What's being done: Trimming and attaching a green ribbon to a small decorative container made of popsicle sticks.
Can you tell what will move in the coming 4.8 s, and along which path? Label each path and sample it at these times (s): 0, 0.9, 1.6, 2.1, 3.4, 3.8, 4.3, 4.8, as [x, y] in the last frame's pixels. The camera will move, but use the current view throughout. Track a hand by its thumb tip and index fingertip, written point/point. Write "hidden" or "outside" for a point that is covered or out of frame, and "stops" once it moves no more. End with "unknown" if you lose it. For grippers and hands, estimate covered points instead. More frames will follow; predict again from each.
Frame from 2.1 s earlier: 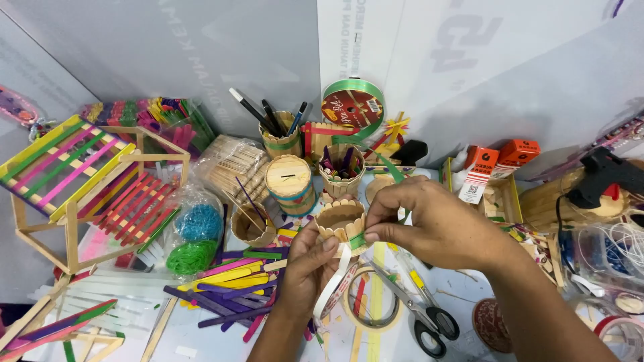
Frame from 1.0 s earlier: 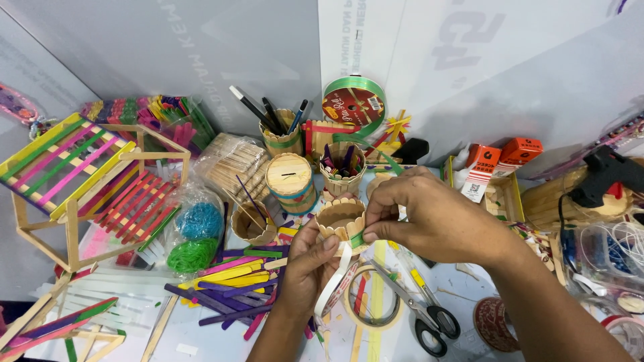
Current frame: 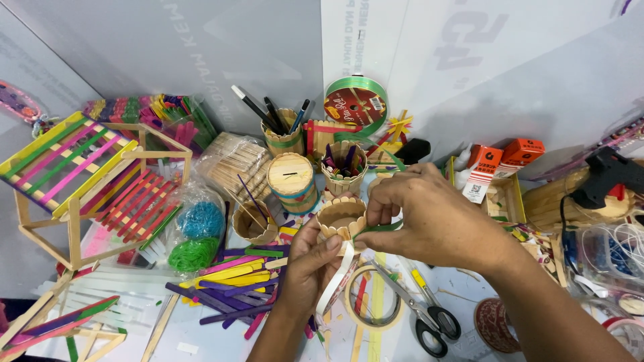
small popsicle-stick cup with round base: [342, 222] [348, 223] [345, 223] [353, 223] stops
green satin ribbon: [376, 230] [360, 239] [354, 239] [359, 242] [385, 220] stops
left hand: [339, 239]/[346, 201] [334, 236]/[346, 207] [334, 228]/[347, 207] [346, 228]/[355, 203] [345, 225]/[345, 197] [346, 226]/[350, 199] [347, 230]/[347, 200] [348, 231]/[352, 199]
right hand: [357, 246]/[375, 231] [370, 237]/[378, 225] [364, 238]/[373, 228] [368, 242]/[371, 229] [413, 357]/[428, 325] [433, 344]/[428, 312] [446, 337]/[425, 302] [437, 325]/[410, 290]

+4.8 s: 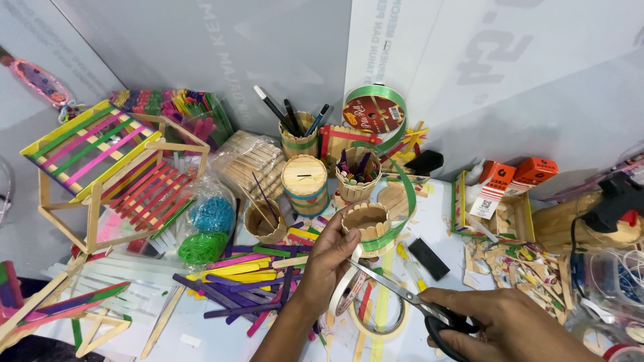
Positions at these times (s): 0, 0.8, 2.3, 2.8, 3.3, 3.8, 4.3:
small popsicle-stick cup with round base: [366, 226] [360, 222] [334, 209] [334, 208] [327, 213] [330, 219] [325, 219]
green satin ribbon: [394, 230] [389, 226] [358, 218] [356, 218] [353, 221] [355, 226] [353, 221]
black-handled scissors: [416, 301] [414, 303] [405, 348] stops
left hand: [358, 234]/[363, 203] [351, 227]/[359, 204] [324, 220]/[316, 189] [324, 220]/[319, 188] [324, 227]/[314, 192] [327, 233]/[317, 185] [319, 232]/[307, 185]

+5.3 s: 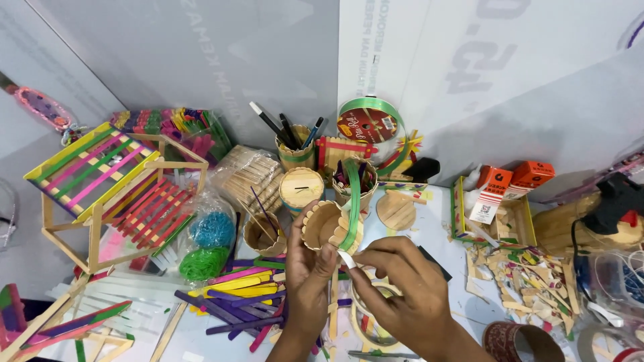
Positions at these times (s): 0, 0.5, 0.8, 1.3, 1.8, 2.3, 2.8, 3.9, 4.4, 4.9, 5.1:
small popsicle-stick cup with round base: [329, 227] [331, 229] [331, 230] [332, 231] [336, 232] [334, 234] [334, 235] [337, 238] [337, 234] [335, 230] [334, 229]
green satin ribbon: [354, 216] [357, 221] [356, 222] [358, 223] [363, 224] [362, 224] [362, 225] [364, 220] [366, 220] [358, 229] [357, 229]
left hand: [329, 242]/[318, 203] [334, 245]/[322, 203] [333, 246]/[321, 204] [337, 248]/[322, 206] [342, 252]/[325, 207] [346, 257]/[320, 209] [345, 257]/[318, 210] [354, 261]/[318, 213] [346, 253]/[323, 207] [331, 241]/[323, 201] [329, 239]/[323, 198]
right hand: [350, 268]/[357, 258] [361, 263]/[362, 253] [357, 270]/[358, 262] [360, 264]/[363, 258] [365, 254]/[369, 254] [368, 251]/[372, 255] [368, 251]/[372, 255] [371, 248]/[373, 251] [383, 248]/[381, 249] [379, 250]/[369, 235] [372, 252]/[363, 236]

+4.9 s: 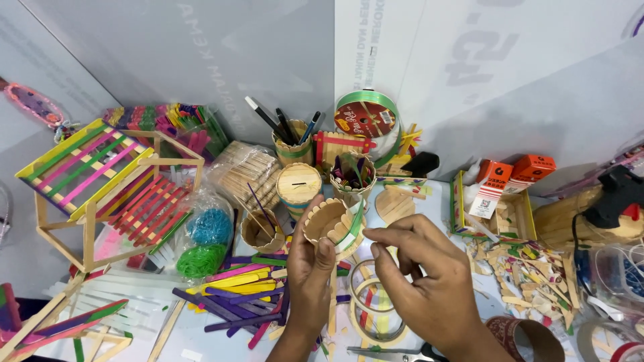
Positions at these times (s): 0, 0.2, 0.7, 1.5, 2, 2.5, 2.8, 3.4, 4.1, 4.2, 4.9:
small popsicle-stick cup with round base: [331, 226] [330, 226] [329, 225] [325, 227] [319, 233] [335, 237] [322, 225] [325, 225] [330, 222] [327, 223] [312, 220]
green satin ribbon: [355, 225] [354, 225] [355, 223] [355, 224] [353, 236] [367, 252] [363, 243] [352, 248] [349, 261] [347, 260] [333, 248]
left hand: [327, 238]/[320, 197] [325, 236]/[319, 194] [323, 237]/[316, 194] [323, 242]/[314, 193] [326, 257]/[322, 199] [339, 264]/[327, 194] [325, 248]/[313, 196] [327, 252]/[319, 197] [314, 236]/[316, 200] [309, 237]/[311, 197] [289, 232]/[312, 217]
right hand: [377, 247]/[366, 232] [369, 249]/[360, 232] [360, 255]/[349, 236] [349, 273]/[348, 245] [393, 240]/[377, 218] [382, 247]/[363, 203] [378, 251]/[371, 215] [371, 243]/[366, 228] [361, 251]/[361, 262] [360, 251]/[361, 261] [353, 241]/[344, 231]

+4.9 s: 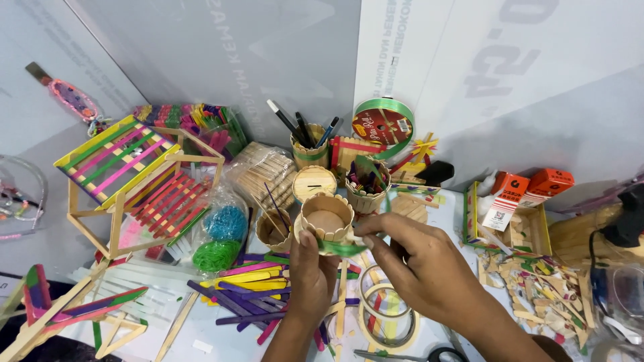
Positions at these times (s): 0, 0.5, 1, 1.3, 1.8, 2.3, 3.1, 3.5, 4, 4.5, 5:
small popsicle-stick cup with round base: [326, 221] [325, 215] [322, 217] [323, 217] [325, 215] [324, 215] [316, 214] [312, 214] [311, 215] [317, 214] [319, 216]
green satin ribbon: [346, 249] [342, 246] [343, 242] [342, 237] [339, 232] stops
left hand: [304, 232]/[326, 218] [306, 256]/[318, 199] [313, 259]/[309, 201] [313, 258]/[318, 200] [306, 253]/[322, 201] [303, 248]/[325, 201] [321, 248]/[307, 204] [325, 244]/[301, 205] [322, 246]/[300, 207] [315, 253]/[315, 209] [322, 244]/[318, 206]
right hand: [367, 243]/[358, 233] [355, 261]/[362, 261] [361, 247]/[368, 259] [360, 237]/[369, 246] [353, 230]/[365, 234] [352, 227]/[365, 235] [345, 234]/[351, 233] [350, 236]/[361, 247] [349, 235]/[359, 245] [348, 225]/[362, 231] [352, 223]/[360, 225]

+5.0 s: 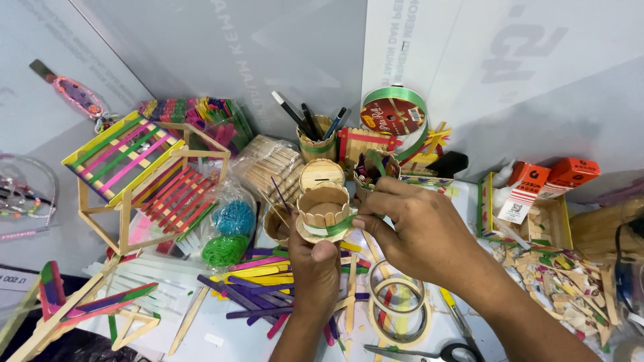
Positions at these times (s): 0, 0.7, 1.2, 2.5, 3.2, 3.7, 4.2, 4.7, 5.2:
small popsicle-stick cup with round base: [324, 211] [325, 212] [325, 219] [333, 222] [323, 214] [317, 212] [318, 203] [316, 216] [322, 225]
green satin ribbon: [343, 225] [340, 230] [337, 231] [349, 229] [353, 223] [355, 224] [349, 220] [358, 234] [382, 232]
left hand: [327, 241]/[323, 201] [326, 255]/[320, 200] [353, 230]/[329, 204] [358, 240]/[351, 219] [351, 230]/[329, 200] [344, 231]/[312, 182] [337, 228]/[317, 188] [341, 242]/[310, 185] [346, 253]/[318, 192]
right hand: [359, 218]/[367, 221] [362, 216]/[370, 222] [362, 217]/[373, 223] [364, 229]/[366, 231] [368, 233]/[368, 226] [371, 227]/[367, 194] [361, 222]/[360, 213] [390, 215]/[377, 183] [405, 214]/[386, 210]

